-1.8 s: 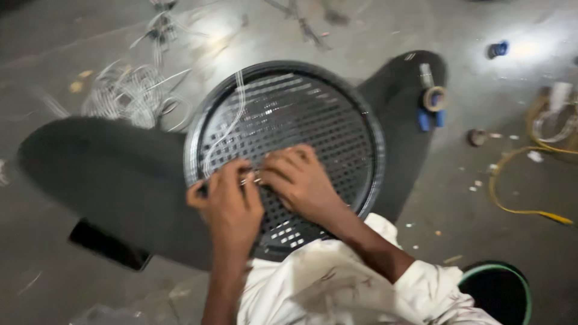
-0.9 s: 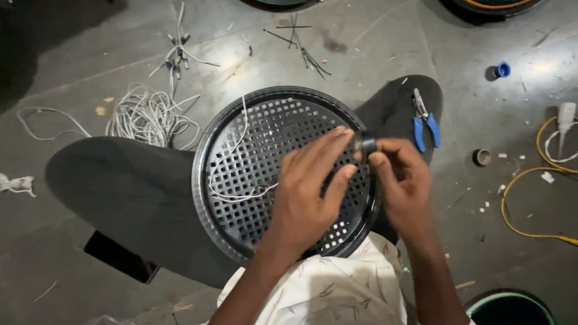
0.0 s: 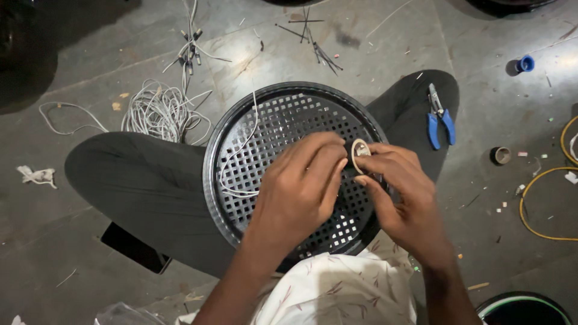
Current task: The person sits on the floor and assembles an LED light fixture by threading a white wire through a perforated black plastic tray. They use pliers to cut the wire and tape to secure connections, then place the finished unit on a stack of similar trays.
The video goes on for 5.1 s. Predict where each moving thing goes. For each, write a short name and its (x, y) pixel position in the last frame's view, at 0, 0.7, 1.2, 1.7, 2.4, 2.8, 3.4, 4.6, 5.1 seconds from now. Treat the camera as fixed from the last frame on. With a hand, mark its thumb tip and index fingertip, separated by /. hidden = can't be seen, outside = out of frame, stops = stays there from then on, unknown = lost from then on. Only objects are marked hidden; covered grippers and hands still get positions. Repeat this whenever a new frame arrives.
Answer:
white wire with connector: (222, 181) (222, 181) (222, 181) (222, 181) (222, 181) (222, 181) (222, 181) (206, 172) (208, 168)
black tape roll with cardboard core: (358, 156) (336, 156) (329, 166) (331, 159) (319, 155) (324, 168) (333, 154) (415, 164) (416, 162)
left hand: (341, 167)/(341, 152) (325, 157)/(322, 143) (287, 131)/(290, 128) (316, 149)/(315, 145) (328, 173)/(319, 162) (339, 188)/(328, 172) (341, 173)/(338, 163) (247, 202)/(256, 183) (254, 192)/(251, 186)
right hand: (363, 181)/(360, 159) (348, 179)/(344, 161) (345, 182)/(337, 170) (344, 180)/(338, 163) (338, 165)/(340, 140) (344, 155)/(343, 154) (359, 152)/(378, 145) (403, 167)/(416, 158) (403, 165)/(418, 158)

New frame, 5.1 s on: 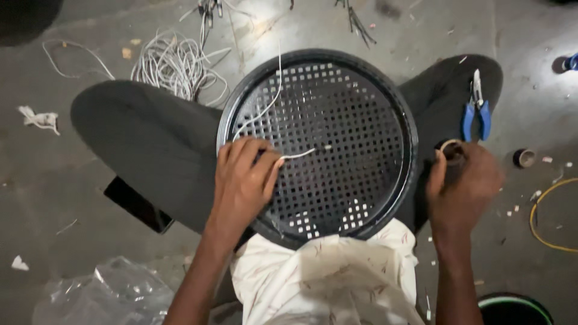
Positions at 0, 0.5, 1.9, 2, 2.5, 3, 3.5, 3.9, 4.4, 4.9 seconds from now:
white wire with connector: (238, 133) (231, 138) (231, 137) (231, 136) (227, 139) stops
left hand: (280, 164)/(277, 158) (278, 158)/(275, 158) (281, 155)/(280, 151) (281, 155)/(280, 151) (273, 158)/(273, 154) stops
right hand: (439, 154)/(458, 148) (290, 156)/(294, 136) (290, 160)/(294, 130) (291, 159)/(294, 132) (284, 160)/(282, 137) (292, 152)/(291, 134) (285, 154)/(283, 144) (282, 156)/(282, 142) (284, 157)/(281, 118) (283, 163)/(281, 153)

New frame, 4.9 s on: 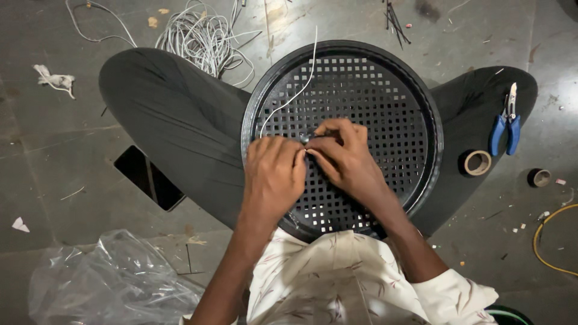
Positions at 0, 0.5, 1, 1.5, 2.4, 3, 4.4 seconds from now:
right hand: (312, 158)/(312, 147) (311, 157)/(312, 148) (317, 163)/(316, 146) (322, 167)/(322, 153) (325, 140)/(326, 129) (321, 149)/(323, 140) (326, 156)/(328, 148)

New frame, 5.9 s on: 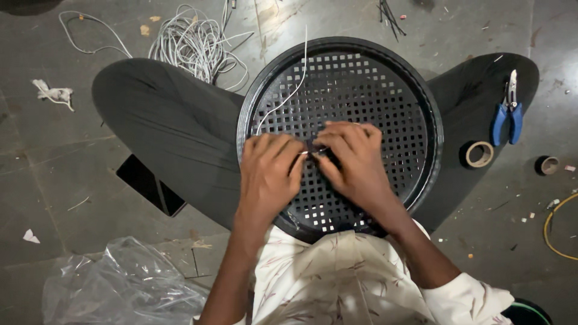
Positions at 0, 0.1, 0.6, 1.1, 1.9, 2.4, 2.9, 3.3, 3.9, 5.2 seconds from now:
left hand: (302, 155)/(302, 147) (309, 157)/(304, 150) (310, 152)/(307, 149) (307, 153)/(304, 149) (302, 154)/(303, 148) (307, 156)/(303, 149) (307, 155)/(303, 152) (303, 158)/(303, 152) (304, 153)/(302, 151) (291, 164)/(281, 141)
right hand: (318, 158)/(320, 144) (322, 157)/(324, 146) (330, 156)/(325, 150) (319, 152)/(319, 123) (314, 169)/(320, 156) (319, 157)/(318, 146) (328, 156)/(321, 150) (314, 158)/(312, 136) (320, 155)/(318, 140) (355, 149)/(354, 136)

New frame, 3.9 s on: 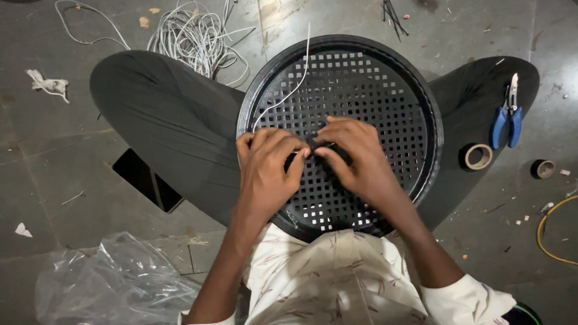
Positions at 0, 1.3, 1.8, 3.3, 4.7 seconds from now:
left hand: (305, 152)/(303, 151) (292, 164)/(282, 140) (328, 147)/(328, 142) (249, 151)/(243, 143) (266, 153)/(245, 151)
right hand: (321, 155)/(320, 140) (357, 149)/(356, 136) (349, 152)/(353, 141) (330, 158)/(332, 139) (302, 169)/(297, 153)

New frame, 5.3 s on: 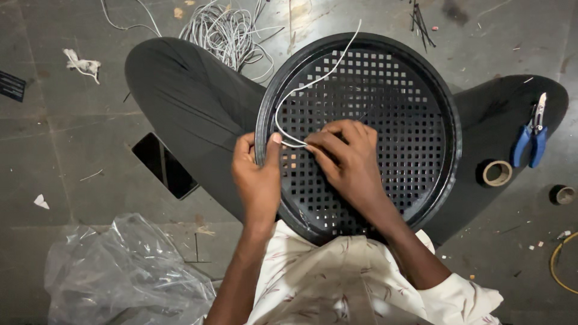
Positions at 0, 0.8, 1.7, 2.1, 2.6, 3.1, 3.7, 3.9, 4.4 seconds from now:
white wire with connector: (276, 117) (272, 124) (268, 136) stops
left hand: (276, 135)/(271, 137) (258, 153)/(263, 140) (296, 170)/(304, 155) (298, 166)/(302, 155) (305, 169)/(308, 151) (315, 158)/(314, 151) stops
right hand: (311, 151)/(310, 141) (318, 160)/(298, 146) (328, 163)/(329, 144) (316, 161)/(317, 150) (321, 161)/(323, 150) (344, 147)/(343, 138) (353, 153)/(354, 145) (354, 156)/(354, 146) (346, 155)/(349, 145)

